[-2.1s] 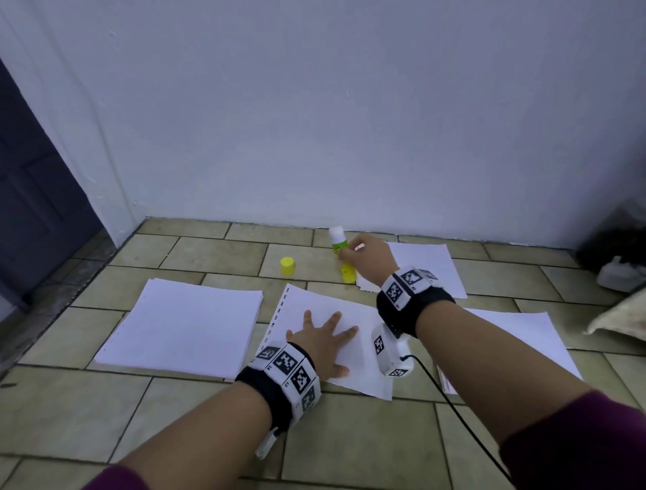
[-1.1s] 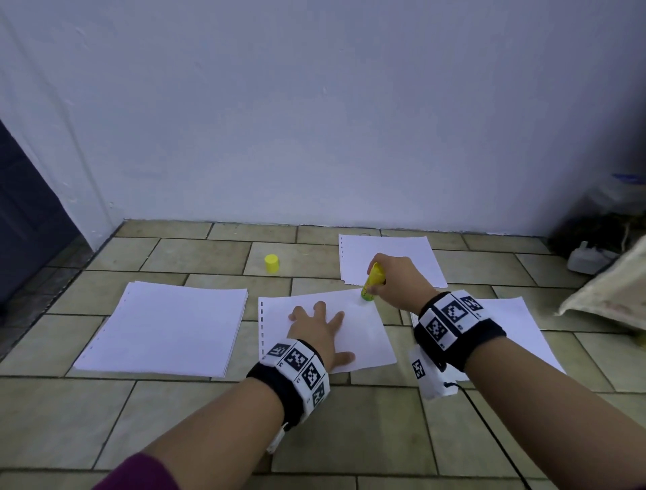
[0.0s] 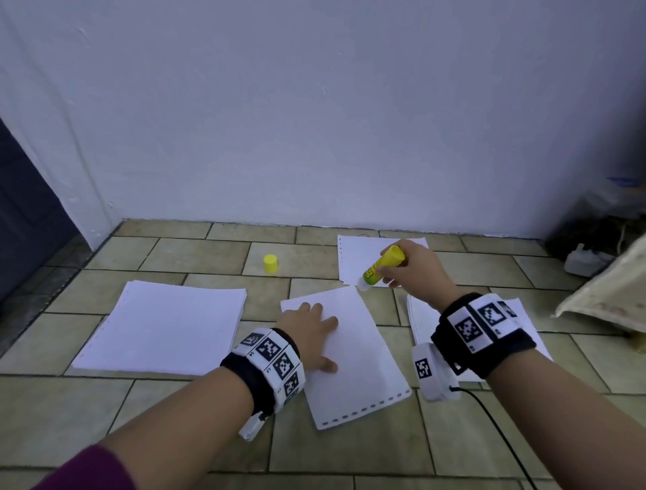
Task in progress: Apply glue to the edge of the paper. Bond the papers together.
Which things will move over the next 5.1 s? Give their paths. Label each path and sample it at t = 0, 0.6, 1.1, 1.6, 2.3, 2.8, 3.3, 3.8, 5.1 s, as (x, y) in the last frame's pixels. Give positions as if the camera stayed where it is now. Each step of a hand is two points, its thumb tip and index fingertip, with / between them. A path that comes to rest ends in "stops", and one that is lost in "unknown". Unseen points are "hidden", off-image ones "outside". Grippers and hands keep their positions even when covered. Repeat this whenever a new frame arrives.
yellow glue stick: (381, 267) (350, 279) (391, 332) (390, 290) (341, 278) (393, 314) (356, 273) (358, 296) (303, 256)
white perforated paper sheet: (343, 354) (332, 343) (333, 344) (331, 355) (321, 360) (324, 359) (340, 359) (339, 360) (335, 340)
left hand: (339, 364)/(334, 322) (331, 358)/(324, 308) (316, 346)/(330, 313) (328, 364)/(338, 332) (321, 363)/(334, 324) (309, 355)/(342, 326) (330, 374)/(320, 318) (330, 375)/(317, 320) (305, 347)/(297, 311)
right hand: (380, 269)/(382, 258) (350, 282)/(345, 271) (387, 338)/(380, 322) (387, 291)/(391, 284) (341, 282)/(339, 269) (389, 317)/(385, 304) (353, 277)/(352, 265) (358, 296)/(350, 287) (301, 267)/(310, 251)

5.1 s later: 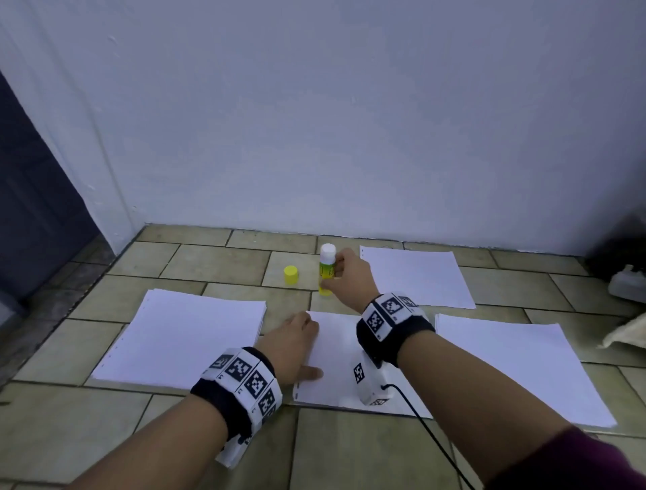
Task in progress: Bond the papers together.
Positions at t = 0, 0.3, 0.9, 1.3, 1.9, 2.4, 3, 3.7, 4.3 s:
white perforated paper sheet: (520, 367) (520, 367) (520, 367) (530, 367) (368, 359) (371, 354) (372, 354) (372, 358) (369, 363)
left hand: (326, 367)/(318, 327) (325, 369)/(318, 326) (313, 385)/(320, 319) (314, 386)/(320, 322) (314, 387)/(320, 323) (315, 385)/(318, 326) (315, 387)/(318, 324) (312, 389)/(310, 314) (306, 384)/(312, 322)
right hand: (323, 281)/(332, 264) (315, 286)/(324, 269) (455, 382)/(489, 337) (472, 369)/(489, 341) (318, 360)/(341, 343) (321, 365)/(358, 346) (327, 373)/(361, 342) (329, 381)/(352, 345) (331, 381)/(353, 346)

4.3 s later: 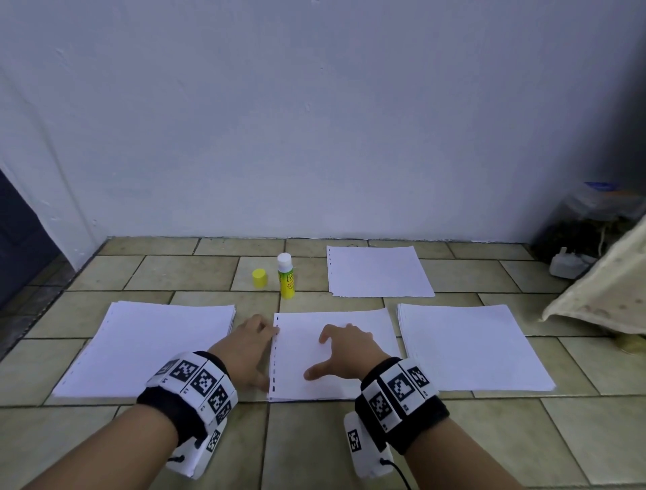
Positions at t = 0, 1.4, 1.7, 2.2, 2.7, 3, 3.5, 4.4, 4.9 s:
white perforated paper sheet: (336, 354) (335, 354) (335, 354) (333, 356) (315, 398) (327, 386) (327, 380) (319, 397) (326, 359)
left hand: (277, 381)/(281, 321) (281, 394)/(281, 314) (280, 393)/(280, 315) (279, 393)/(278, 317) (304, 367)/(307, 347) (295, 381)/(291, 325) (294, 386)/(287, 317) (275, 377)/(284, 332) (285, 390)/(265, 322)
right hand: (301, 375)/(322, 340) (308, 371)/(323, 327) (299, 378)/(303, 320) (345, 357)/(372, 317) (329, 367)/(320, 334) (303, 368)/(305, 332) (300, 366)/(294, 319) (291, 372)/(308, 343) (291, 366)/(279, 323)

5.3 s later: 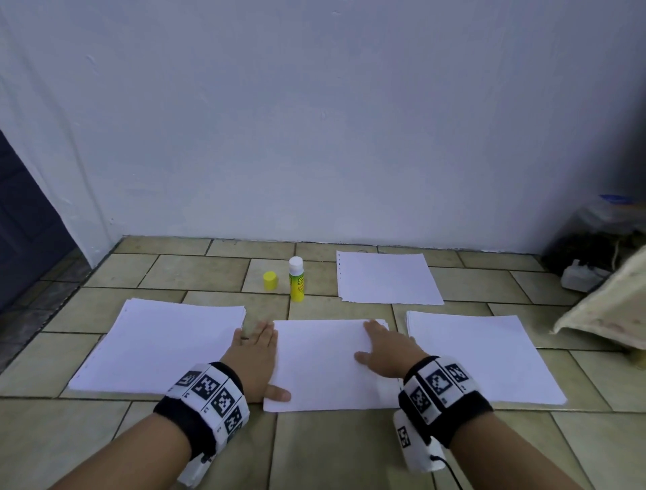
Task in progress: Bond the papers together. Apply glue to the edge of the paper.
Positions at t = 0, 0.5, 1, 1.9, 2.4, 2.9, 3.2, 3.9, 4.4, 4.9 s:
white perforated paper sheet: (331, 364) (330, 384) (337, 390) (335, 386) (328, 367) (329, 364) (328, 361) (402, 279) (386, 272) (388, 276)
left hand: (291, 392)/(273, 324) (290, 401)/(281, 319) (315, 399)/(308, 326) (299, 376)/(290, 339) (287, 388)/(281, 331) (287, 388)/(279, 323) (286, 389)/(279, 324) (290, 393)/(286, 327) stops
right hand: (354, 353)/(364, 318) (357, 355)/(352, 332) (329, 363)/(316, 320) (352, 402)/(334, 354) (354, 396)/(377, 319) (351, 388)/(369, 310) (370, 385)/(363, 346) (443, 288)/(429, 268) (422, 277)/(410, 264) (405, 289)/(414, 274)

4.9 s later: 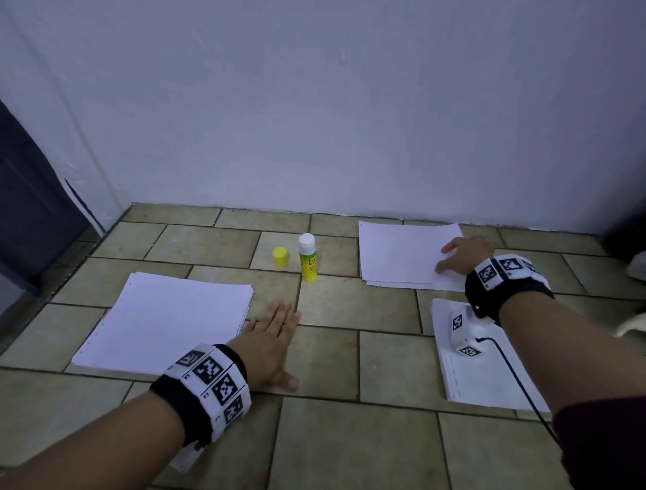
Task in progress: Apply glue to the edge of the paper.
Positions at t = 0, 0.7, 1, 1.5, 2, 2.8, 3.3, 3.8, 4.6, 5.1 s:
yellow glue stick: (308, 257) (308, 257) (308, 257) (308, 257) (308, 257) (308, 257) (375, 267) (388, 277) (392, 332) (409, 301)
white perforated paper sheet: (168, 323) (168, 323) (169, 324) (169, 324) (312, 351) (318, 346) (323, 340) (324, 338) (324, 338) (327, 350)
left hand: (297, 383)/(298, 311) (295, 382)/(281, 315) (237, 366)/(207, 303) (209, 330)/(204, 323) (384, 398)/(348, 375) (338, 383)/(343, 330) (349, 379)/(348, 320) (352, 376)/(352, 318) (351, 377)/(352, 318) (318, 351)/(346, 317)
right hand: (432, 271)/(444, 254) (404, 408)/(448, 323) (404, 405)/(448, 323) (405, 404)/(448, 321) (454, 330)/(444, 318) (315, 266)/(325, 241) (360, 269)/(370, 255) (377, 287)/(382, 273) (384, 346)/(378, 329) (398, 314)/(410, 290)

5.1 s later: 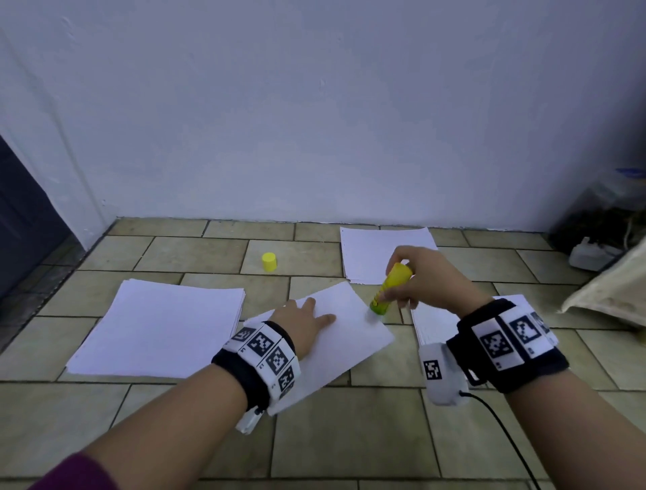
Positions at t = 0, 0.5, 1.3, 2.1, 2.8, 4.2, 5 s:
yellow glue stick: (390, 289) (385, 280) (378, 336) (390, 285) (397, 326) (348, 278) (407, 303)
white perforated paper sheet: (318, 343) (326, 353) (334, 357) (333, 346) (333, 346) (329, 355) (343, 353)
left hand: (310, 344)/(333, 313) (336, 363)/(338, 319) (330, 385)/(335, 320) (318, 377)/(342, 323) (318, 383)/(342, 327) (332, 371)/(320, 319) (295, 338)/(314, 313)
right hand: (381, 301)/(390, 279) (384, 279)/(384, 269) (374, 338)/(366, 327) (385, 286)/(384, 275) (397, 329)/(387, 320) (343, 280)/(344, 270) (404, 304)/(410, 295)

